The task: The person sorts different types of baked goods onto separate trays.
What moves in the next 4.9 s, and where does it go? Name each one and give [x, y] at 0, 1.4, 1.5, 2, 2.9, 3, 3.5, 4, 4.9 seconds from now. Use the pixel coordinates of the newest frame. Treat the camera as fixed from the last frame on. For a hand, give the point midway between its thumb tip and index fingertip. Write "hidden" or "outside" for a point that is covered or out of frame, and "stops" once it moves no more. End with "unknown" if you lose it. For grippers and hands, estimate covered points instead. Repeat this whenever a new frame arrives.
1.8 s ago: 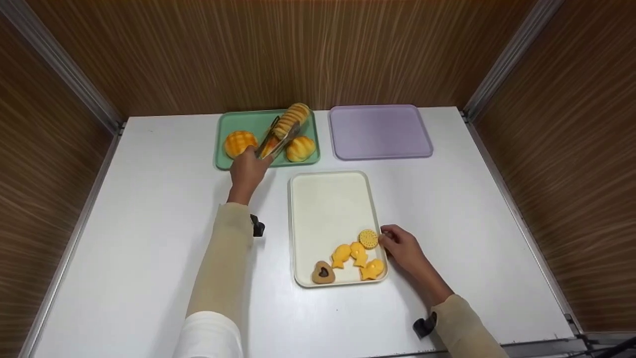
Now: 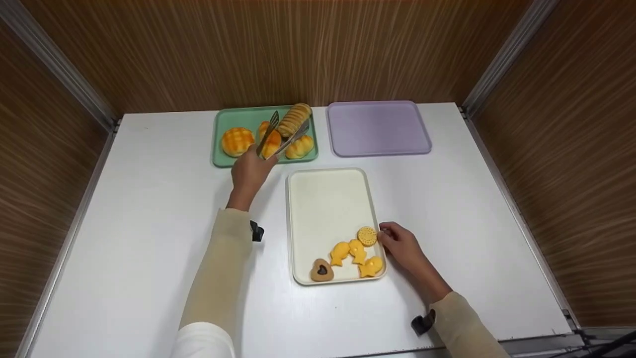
metal tongs: [276, 140] [330, 224] [332, 232] [325, 250] [309, 258] stops
left hand: [274, 150] [317, 233] [320, 238] [314, 258] [298, 267] stops

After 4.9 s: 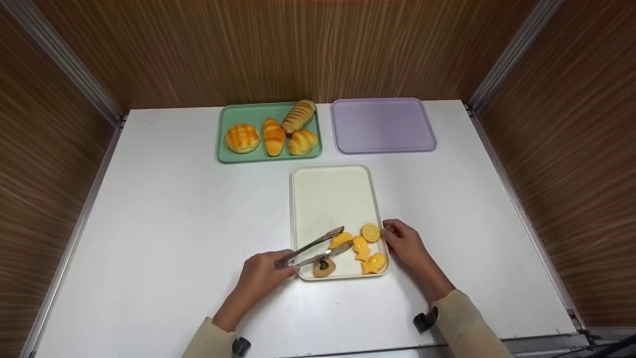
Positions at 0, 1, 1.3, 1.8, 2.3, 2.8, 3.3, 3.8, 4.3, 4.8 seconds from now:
metal tongs: [314, 251] [312, 245] [313, 234] [312, 206] [317, 169] [331, 147] [341, 140] [339, 141] [343, 163] [341, 197]
yellow fish-shaped cookie: [341, 240] [339, 237] [341, 226] [338, 198] [340, 160] [351, 144] [355, 138] stops
left hand: [302, 258] [300, 254] [301, 244] [301, 216] [307, 184] [323, 162] [333, 153] [332, 155] [332, 177] [327, 206]

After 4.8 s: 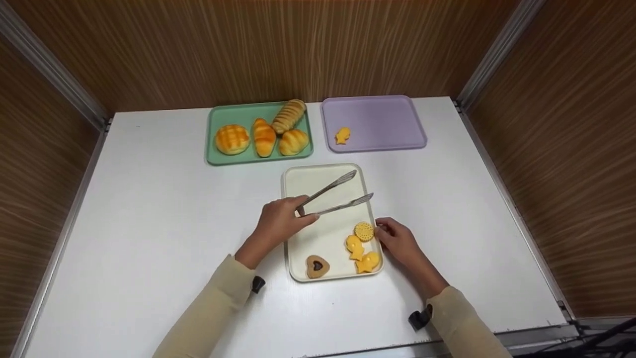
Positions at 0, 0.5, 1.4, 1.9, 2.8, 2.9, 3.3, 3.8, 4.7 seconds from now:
metal tongs: [333, 197] [322, 235] [324, 251] [325, 252] [321, 234] [318, 227] [322, 232] [321, 236] [318, 230]
yellow fish-shaped cookie: [355, 247] [355, 247] [355, 247] [354, 245] [349, 226] [359, 231] [348, 228] [349, 229] [346, 222]
left hand: [319, 206] [306, 245] [309, 258] [310, 260] [304, 242] [304, 238] [308, 241] [306, 246] [303, 240]

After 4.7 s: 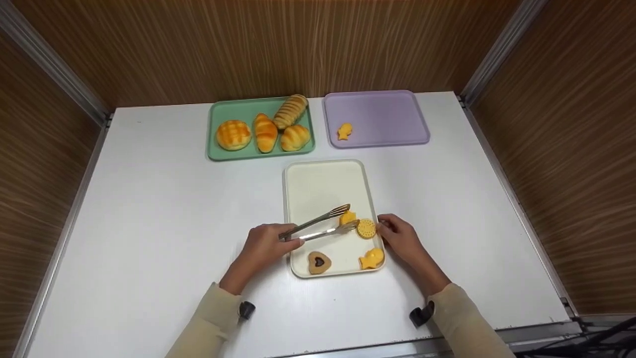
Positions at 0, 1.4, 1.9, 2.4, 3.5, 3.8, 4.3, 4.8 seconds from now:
metal tongs: [320, 227] [323, 178] [330, 152] [342, 143] [348, 151] [345, 174] [332, 214] [331, 231]
yellow fish-shaped cookie: [348, 219] [347, 170] [350, 141] [356, 134] [362, 137] stops
left hand: [305, 237] [310, 187] [320, 167] [334, 157] [338, 160] [333, 179] [317, 218] [316, 234]

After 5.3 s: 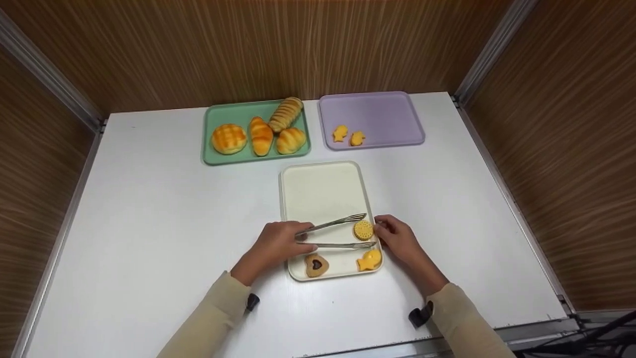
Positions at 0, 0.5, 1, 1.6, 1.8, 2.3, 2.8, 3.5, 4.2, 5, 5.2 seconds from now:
metal tongs: [333, 236] [335, 231] [335, 229] [332, 207] [330, 196] [333, 175] [342, 154] [356, 137] [363, 136] [356, 143] [353, 164]
round yellow cracker: [363, 230] [363, 229] [361, 228] [359, 204] [357, 190] [358, 170] [365, 148] [372, 132] stops
left hand: [320, 236] [322, 233] [320, 233] [317, 213] [316, 203] [321, 181] [332, 163] [347, 144] [357, 147] [347, 151] [341, 169]

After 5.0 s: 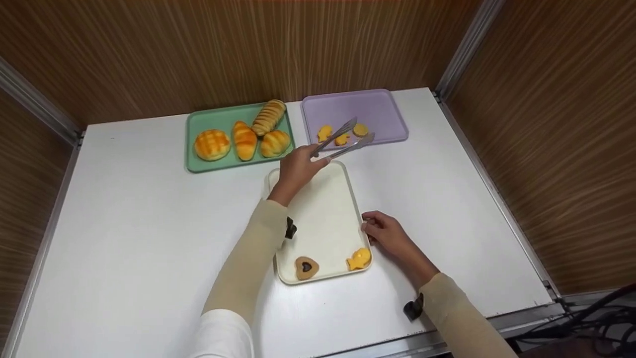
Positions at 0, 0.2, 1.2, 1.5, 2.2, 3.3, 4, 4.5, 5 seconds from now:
metal tongs: [340, 143] [337, 164] [331, 255] [328, 260] [326, 257] [328, 256] [325, 253] [329, 255] [330, 255]
left hand: [331, 151] [326, 170] [318, 258] [316, 264] [314, 261] [316, 260] [311, 257] [316, 259] [316, 260]

